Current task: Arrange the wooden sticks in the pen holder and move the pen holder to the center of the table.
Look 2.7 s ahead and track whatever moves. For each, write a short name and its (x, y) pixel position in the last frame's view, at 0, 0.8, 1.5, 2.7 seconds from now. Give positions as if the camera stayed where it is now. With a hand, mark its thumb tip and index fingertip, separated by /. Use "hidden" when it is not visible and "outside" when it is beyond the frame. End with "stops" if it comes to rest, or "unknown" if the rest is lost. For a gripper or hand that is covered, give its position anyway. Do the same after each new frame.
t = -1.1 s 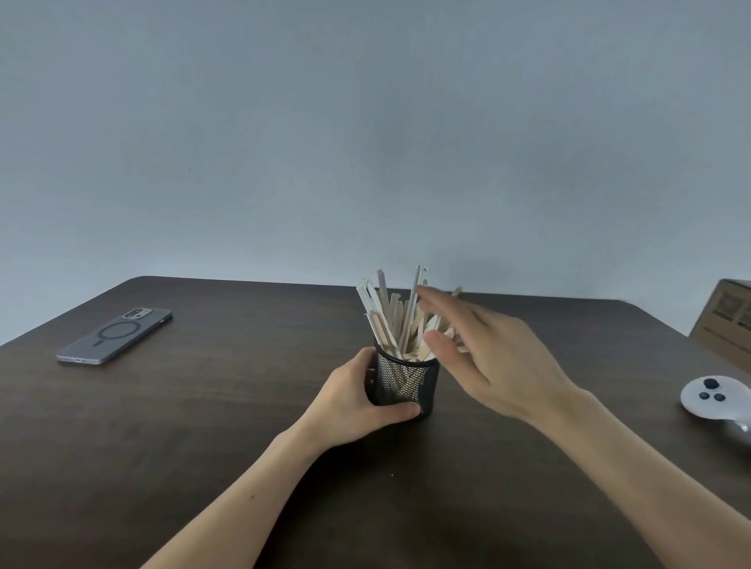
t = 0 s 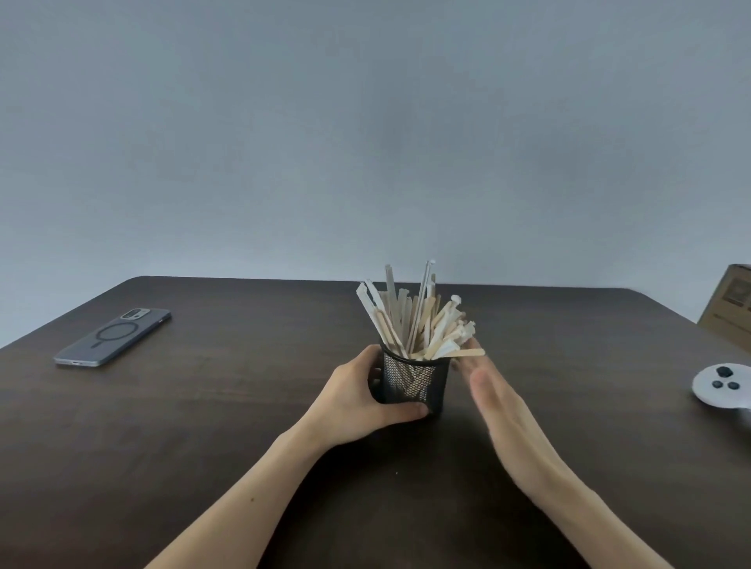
black mesh pen holder: (414, 384) (415, 382) (415, 375) (528, 315)
bunch of wooden sticks: (417, 323) (418, 328) (417, 322) (534, 275)
left hand: (423, 407)/(403, 355) (424, 408)/(405, 358) (429, 409)/(407, 360) (536, 333)/(514, 311)
right hand: (471, 369)/(451, 330) (419, 390)/(427, 354) (422, 389)/(431, 352) (535, 322)/(547, 303)

